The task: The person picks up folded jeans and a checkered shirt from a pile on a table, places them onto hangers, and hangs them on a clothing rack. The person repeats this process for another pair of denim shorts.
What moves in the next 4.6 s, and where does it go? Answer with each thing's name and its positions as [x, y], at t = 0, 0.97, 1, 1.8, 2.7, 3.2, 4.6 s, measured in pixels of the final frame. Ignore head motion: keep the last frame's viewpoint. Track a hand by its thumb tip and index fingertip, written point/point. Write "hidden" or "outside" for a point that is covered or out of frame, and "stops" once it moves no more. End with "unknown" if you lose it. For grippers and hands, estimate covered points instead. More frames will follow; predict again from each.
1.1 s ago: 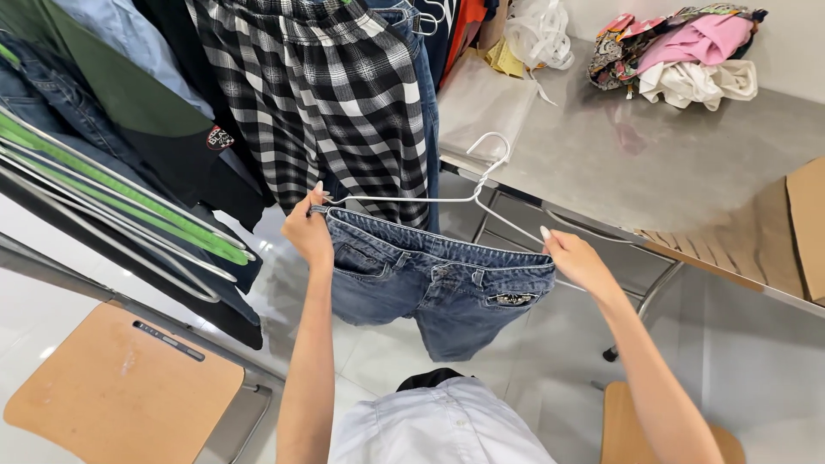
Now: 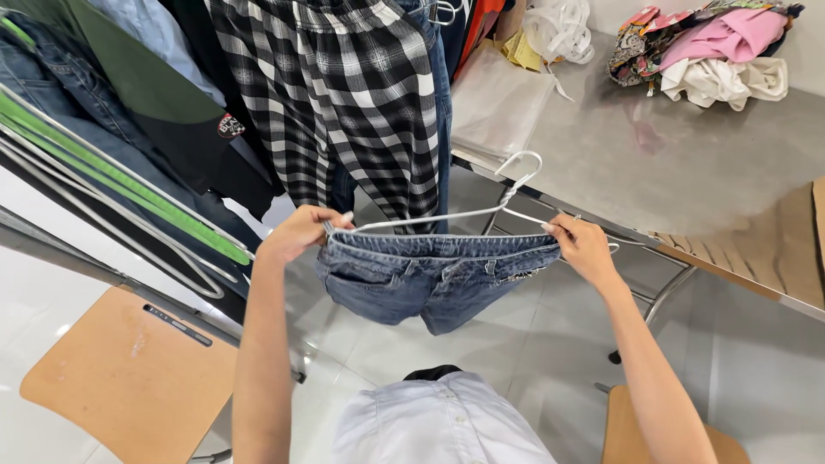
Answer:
blue denim shorts: [436, 280] [450, 291] [450, 291] [422, 288] [431, 284] [386, 265] [322, 112]
white wire hanger: [500, 210] [494, 206] [494, 206] [455, 202] [434, 190] [369, 171] outside
left hand: [359, 219]/[358, 227] [386, 218]/[374, 226] [385, 214]/[372, 226] [341, 191]/[325, 200] [318, 190]/[311, 204] [269, 174]/[262, 171] [231, 40]/[213, 33]
right hand: [547, 226]/[548, 233] [548, 222]/[548, 234] [548, 222]/[547, 235] [532, 252]/[533, 260] [559, 205]/[544, 223] [469, 213]/[473, 220] [379, 33]/[383, 39]

